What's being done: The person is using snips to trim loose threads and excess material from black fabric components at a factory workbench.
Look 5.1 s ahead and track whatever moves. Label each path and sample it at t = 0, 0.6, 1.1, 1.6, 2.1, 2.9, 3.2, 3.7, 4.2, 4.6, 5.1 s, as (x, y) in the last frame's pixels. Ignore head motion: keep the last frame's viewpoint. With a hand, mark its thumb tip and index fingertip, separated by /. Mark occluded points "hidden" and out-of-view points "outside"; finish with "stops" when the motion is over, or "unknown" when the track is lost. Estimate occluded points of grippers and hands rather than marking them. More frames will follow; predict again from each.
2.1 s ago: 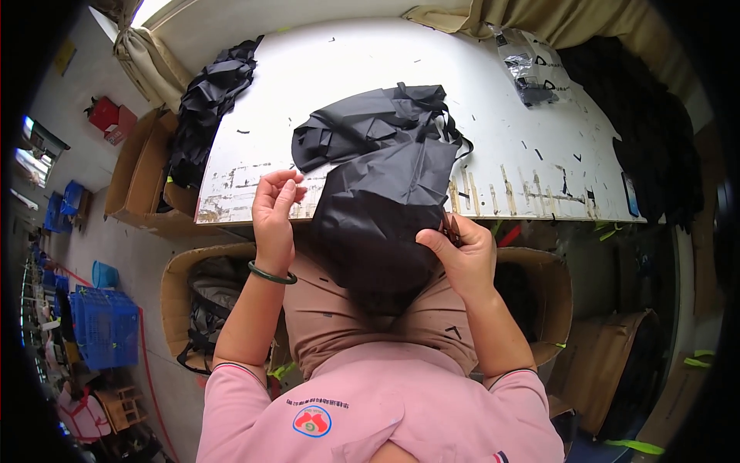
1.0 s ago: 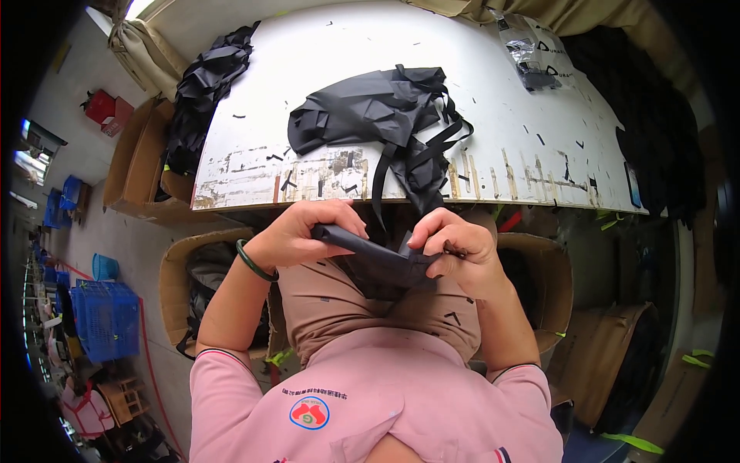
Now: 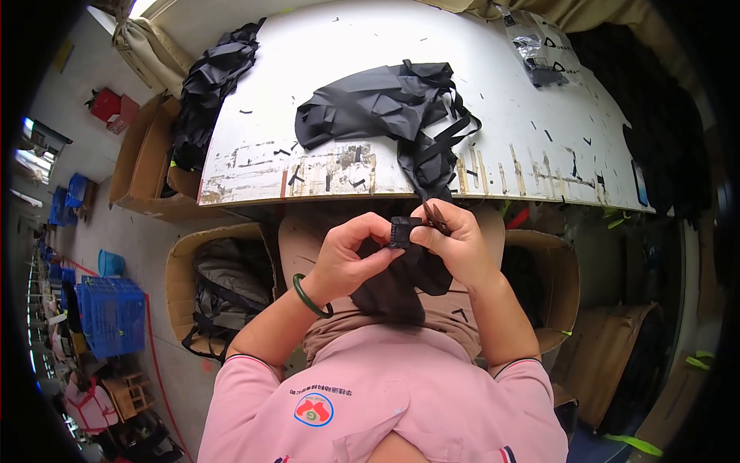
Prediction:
thread snips: (434, 216) (423, 220) (428, 224) (401, 243) (399, 246) (404, 249) (407, 251) (406, 251) (409, 249) (416, 248) (427, 267)
black fabric piece: (397, 275) (399, 275) (399, 273) (390, 249) (390, 252) (392, 253) (394, 254) (392, 259) (392, 267) (394, 272) (396, 286)
left hand: (397, 254)/(396, 244) (391, 248)/(389, 241) (389, 249)/(385, 245) (377, 237)/(367, 234) (379, 244)/(375, 240) (381, 247)/(378, 243) (384, 248)/(380, 246) (384, 249)/(378, 243) (389, 256)/(387, 251) (389, 258)/(385, 254) (389, 272)/(388, 264)
right hand: (412, 237)/(414, 228) (410, 234)/(406, 228) (407, 231)/(413, 216) (403, 261)/(397, 273) (382, 263)/(404, 261) (388, 264)/(405, 262) (391, 263)/(406, 263) (391, 268)/(409, 267) (394, 263)/(411, 260) (403, 260)/(420, 265) (419, 285)/(439, 280)

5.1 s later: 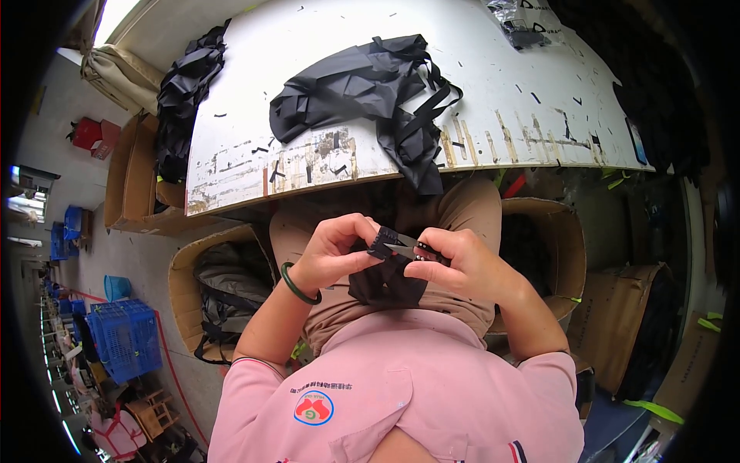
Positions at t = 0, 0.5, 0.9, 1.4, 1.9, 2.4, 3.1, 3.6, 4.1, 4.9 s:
thread snips: (417, 251) (415, 255) (419, 270) (411, 281) (409, 285) (421, 258) (418, 252) (425, 250) (582, 243) hidden
black fabric piece: (386, 274) (386, 281) (376, 300) (366, 310) (364, 313) (388, 279) (392, 275) (392, 274) (485, 243) hidden
left hand: (377, 260)/(375, 253) (379, 268)/(377, 261) (367, 281)/(371, 272) (371, 292)/(376, 284) (373, 301)/(382, 293) (385, 255)/(387, 243) (388, 253)/(387, 244) (390, 255)/(388, 245) (364, 152)/(358, 137) (219, 25)/(222, 33)
right hand: (411, 272)/(432, 263) (407, 274)/(429, 266) (417, 294)/(431, 280) (410, 304)/(423, 283) (407, 308)/(422, 288) (414, 280)/(433, 266) (406, 274)/(425, 261) (412, 271)/(432, 256) (570, 242)/(575, 248) (571, 250)/(566, 253)

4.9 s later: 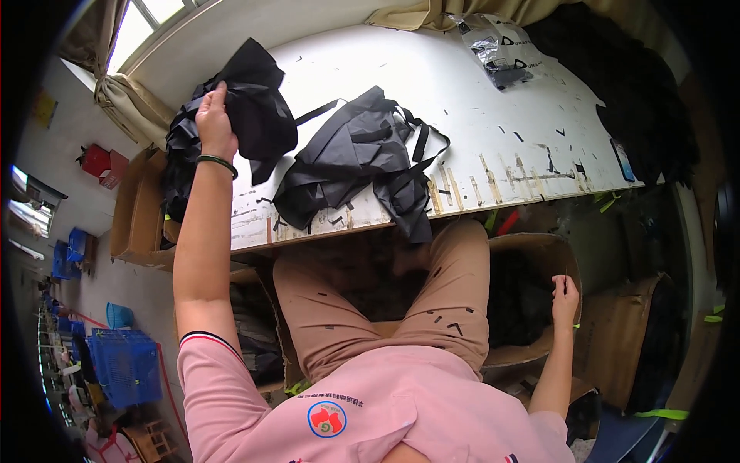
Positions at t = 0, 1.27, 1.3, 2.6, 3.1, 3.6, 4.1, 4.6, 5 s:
thread snips: hidden (373, 242) (373, 244) (392, 276) (396, 260) (411, 255) (407, 276) (394, 280) (407, 253)
black fabric piece: (257, 104) (390, 332) (388, 326) (342, 290) (346, 276) (357, 282) (350, 308) (364, 320) (377, 304)
left hand: (222, 83)/(225, 91) (391, 336)/(387, 333) (404, 340)/(401, 333) (311, 260)/(334, 253) (302, 243)/(328, 234) (338, 269)/(326, 237) (363, 292)/(354, 280) (361, 290)/(383, 272) (366, 284)/(368, 264)
right hand: (560, 278)/(555, 281) (361, 259)/(344, 249) (359, 266)/(344, 251) (367, 283)/(371, 271) (367, 275)/(370, 266) (381, 272)/(401, 272) (376, 288)/(386, 261) (371, 303)/(370, 299) (385, 269)/(387, 260)

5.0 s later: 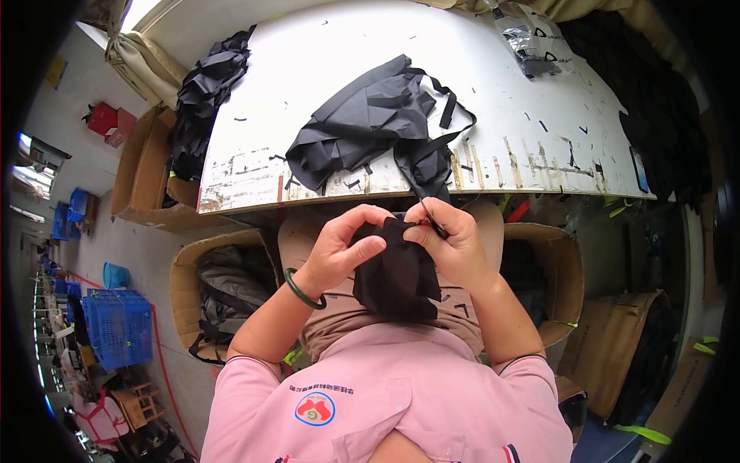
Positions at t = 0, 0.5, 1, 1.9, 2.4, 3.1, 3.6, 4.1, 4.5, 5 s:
thread snips: (434, 221) (424, 216) (411, 226) (399, 260) (404, 260) (415, 266) (416, 271) (418, 285) (412, 293) (413, 293)
black fabric piece: (395, 272) (392, 272) (392, 283) (384, 243) (386, 245) (388, 267) (390, 280) (381, 301) (378, 311) (377, 315)
left hand: (387, 249)/(390, 228) (387, 254)/(387, 245) (387, 266)/(384, 258) (383, 251)/(377, 246) (386, 255)/(383, 252) (380, 271)/(381, 263) (384, 283)/(387, 277) (370, 293)/(380, 288) (370, 305)/(379, 301) (375, 313)/(382, 308)
right hand: (408, 236)/(412, 227) (401, 235)/(401, 229) (400, 246)/(393, 246) (381, 279)/(394, 275) (388, 275)/(401, 274) (402, 284)/(417, 279) (404, 290)/(419, 280) (410, 306)/(429, 293) (406, 314)/(420, 295) (411, 317)/(421, 295)

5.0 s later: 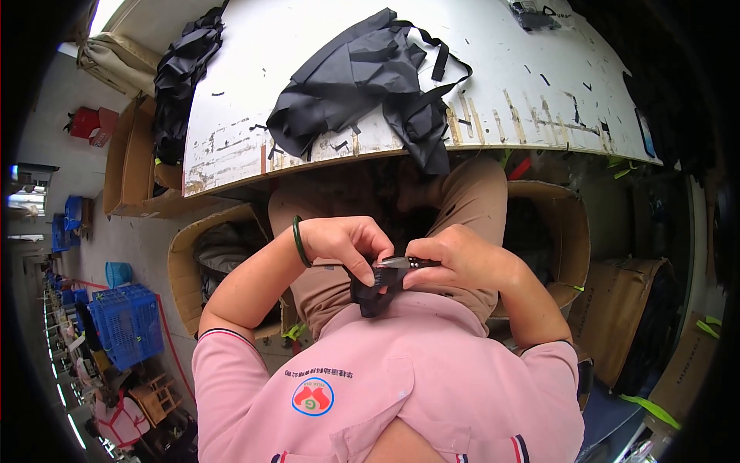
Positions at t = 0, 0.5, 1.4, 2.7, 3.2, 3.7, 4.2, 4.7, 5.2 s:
thread snips: (412, 263) (415, 237) (438, 224) (504, 178) (374, 207) (489, 143) (458, 132) (429, 126) (442, 145)
black fabric piece: (373, 289) (387, 244) (407, 250) hidden hidden hidden hidden hidden hidden
black fabric piece: (417, 124) (417, 124) (417, 124) (294, 181) (297, 186) (411, 202) (373, 206) (301, 168) (360, 184)
left hand: (371, 287)/(379, 281) (391, 236)/(392, 228) (413, 251)/(414, 242) (194, 101)/(223, 91) (269, 133)/(288, 132) (357, 159)/(343, 142) (418, 256)/(413, 167) (290, 156)/(305, 131) (345, 164)/(354, 141)
right hand: (411, 289)/(421, 264) (403, 259)/(424, 237) (420, 241)/(429, 224) (469, 170)/(475, 151) (367, 204)/(362, 187) (467, 148)/(441, 129) (463, 103)/(392, 89) (420, 93)/(398, 99) (406, 153)/(428, 106)

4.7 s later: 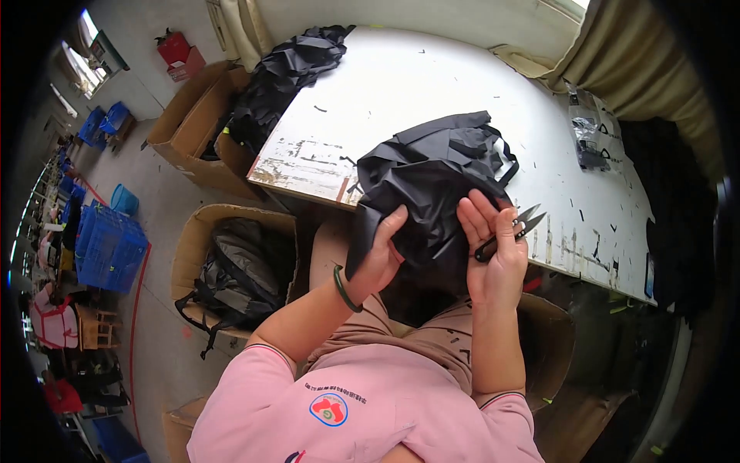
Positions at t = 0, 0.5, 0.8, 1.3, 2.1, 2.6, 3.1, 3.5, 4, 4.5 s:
thread snips: (511, 233) (510, 249) (526, 250) (554, 281) (487, 279) (489, 281) (493, 279) (499, 263) (477, 282) (456, 287)
black fabric piece: (416, 220) (452, 252) (461, 251) (458, 271) (458, 291) (458, 298) (462, 299) (460, 301) (453, 277) (449, 282)
left hand: (403, 205)/(419, 191) (441, 232)/(448, 217) (426, 243)/(437, 230) (441, 241)/(443, 228) (438, 260)/(452, 254) (452, 272)/(459, 261) (447, 288)/(453, 276) (458, 290)/(461, 282) (441, 264)/(443, 259) (439, 272)/(442, 267)
right hand: (517, 209)/(498, 204) (487, 245)/(511, 217) (500, 251)/(506, 261) (531, 264)/(541, 254) (465, 275)/(477, 269) (461, 286)/(469, 280) (466, 283)/(476, 276) (467, 274)/(474, 259) (469, 293)/(463, 291) (444, 296)/(447, 300)

